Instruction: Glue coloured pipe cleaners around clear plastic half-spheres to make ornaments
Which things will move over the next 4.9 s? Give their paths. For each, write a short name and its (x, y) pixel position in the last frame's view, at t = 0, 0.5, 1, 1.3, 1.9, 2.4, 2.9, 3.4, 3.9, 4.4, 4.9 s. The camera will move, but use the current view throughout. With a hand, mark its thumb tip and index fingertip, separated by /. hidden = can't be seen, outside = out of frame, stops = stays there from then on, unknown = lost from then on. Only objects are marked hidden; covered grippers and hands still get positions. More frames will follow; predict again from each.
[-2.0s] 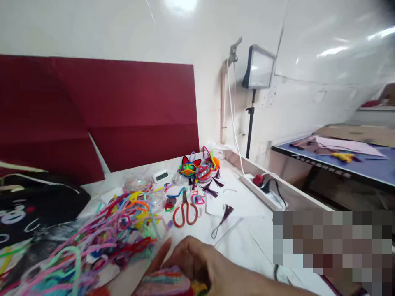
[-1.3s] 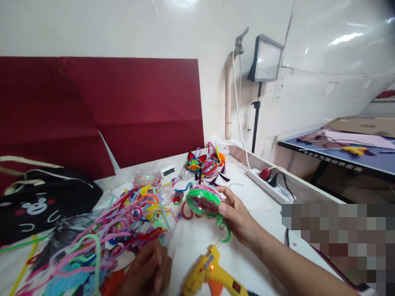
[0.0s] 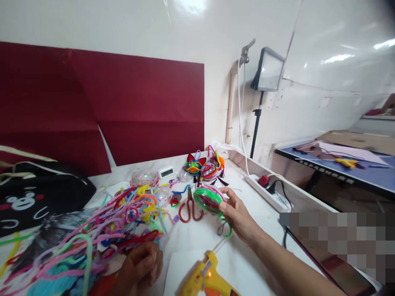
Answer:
plastic half-sphere wrapped in pipe cleaners: (209, 200) (212, 198) (213, 200) (210, 201) (199, 215) (190, 237) (189, 247) (189, 252) (187, 252) (179, 247) (178, 246)
left hand: (155, 256)/(150, 271) (155, 231)/(148, 252) (158, 226)/(155, 229) (162, 233)/(159, 241) (162, 236)/(160, 248) (180, 257)/(172, 227) (191, 275)/(182, 230) (187, 270)/(187, 235) (186, 269)/(186, 233) (183, 261)/(177, 229) (183, 259)/(177, 231)
right hand: (218, 204)/(218, 194) (221, 201)/(220, 194) (223, 202)/(221, 194) (220, 206)/(220, 195) (206, 229)/(212, 206) (195, 261)/(200, 219) (194, 272)/(196, 228) (193, 278)/(194, 230) (200, 270)/(195, 232) (198, 266)/(202, 241) (199, 260)/(201, 259)

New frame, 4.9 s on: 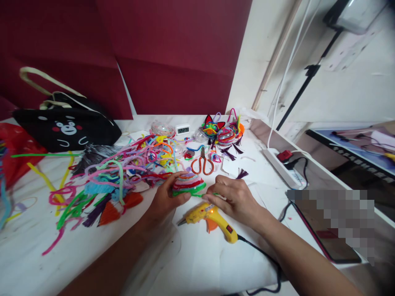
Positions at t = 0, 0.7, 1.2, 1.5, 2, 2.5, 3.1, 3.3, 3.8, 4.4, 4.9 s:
plastic half-sphere wrapped in pipe cleaners: (188, 184) (188, 182) (179, 178) (179, 178) (173, 175) (173, 172) (177, 174) (177, 175) (179, 176) stops
yellow hot glue gun: (209, 216) (209, 216) (209, 216) (209, 214) (213, 212) (241, 188) (230, 195) (228, 196) stops
left hand: (192, 194)/(187, 174) (189, 190)/(186, 174) (176, 178)/(177, 172) (175, 178)/(178, 173) (173, 177)/(173, 169) (174, 177)/(171, 168) (181, 182)/(172, 166) (181, 182)/(172, 166) (183, 183)/(174, 167) stops
right hand: (206, 197)/(207, 198) (212, 184)/(209, 183) (234, 223)/(226, 218) (221, 228)/(223, 222) (223, 229)/(225, 222) (229, 203)/(231, 198) (221, 208)/(221, 196) (222, 208)/(220, 197) (223, 211)/(223, 200) (223, 212)/(221, 201) (225, 209)/(223, 198)

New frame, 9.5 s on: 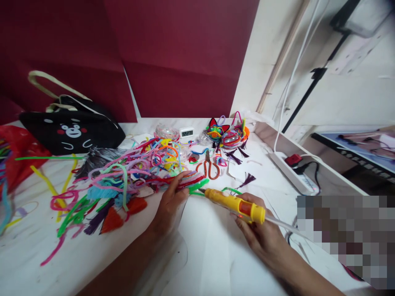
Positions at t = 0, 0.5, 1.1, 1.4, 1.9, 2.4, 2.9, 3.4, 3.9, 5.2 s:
yellow hot glue gun: (238, 206) (239, 205) (239, 204) (240, 203) (239, 204) (240, 202) (240, 204) (234, 210) (237, 207) (247, 194)
right hand: (238, 217)/(237, 201) (238, 217)/(237, 201) (239, 216)/(237, 201) (239, 214)/(239, 201) (238, 217)/(237, 202) (239, 214)/(240, 201) (239, 217)/(238, 203) (236, 223)/(233, 209) (238, 220)/(236, 204) (241, 205)/(242, 201)

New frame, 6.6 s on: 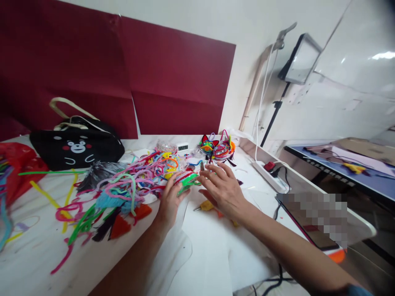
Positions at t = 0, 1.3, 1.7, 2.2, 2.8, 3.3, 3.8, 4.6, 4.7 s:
plastic half-sphere wrapped in pipe cleaners: (185, 181) (195, 183) (194, 184) (192, 187) (195, 187) stops
left hand: (182, 181)/(182, 172) (192, 186)/(190, 176) (193, 186)/(190, 177) (196, 188)/(187, 180) (194, 188)/(190, 179) (193, 189)/(189, 177) (193, 190)/(190, 177) (188, 193)/(186, 178) (188, 193)/(186, 178)
right hand: (202, 188)/(196, 181) (211, 185)/(211, 186) (210, 187)/(209, 188) (206, 188)/(206, 190) (208, 186)/(209, 189) (207, 187)/(210, 189) (209, 190)/(213, 189) (211, 187)/(211, 190) (211, 187)/(211, 190)

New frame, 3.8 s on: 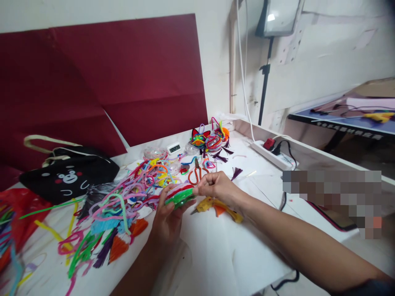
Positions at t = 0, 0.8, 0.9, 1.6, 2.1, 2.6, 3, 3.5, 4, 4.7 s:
plastic half-sphere wrapped in pipe cleaners: (180, 195) (176, 196) (175, 197) (175, 197) (176, 198) (177, 201) (172, 200) (177, 194) (182, 187) (182, 192)
left hand: (174, 199)/(173, 184) (166, 205)/(166, 187) (166, 205)/(166, 187) (161, 206)/(163, 181) (161, 205)/(169, 186) (162, 204)/(177, 196) (153, 206)/(173, 190) (161, 201)/(171, 186) (170, 196)/(170, 180) (185, 200)/(176, 184)
right hand: (190, 195)/(199, 192) (191, 192)/(196, 194) (190, 193)/(195, 194) (186, 196)/(195, 193) (189, 194)/(195, 195) (190, 200)/(195, 190) (187, 205)/(191, 189) (189, 198)/(187, 183) (191, 193)/(191, 176) (186, 201)/(188, 183)

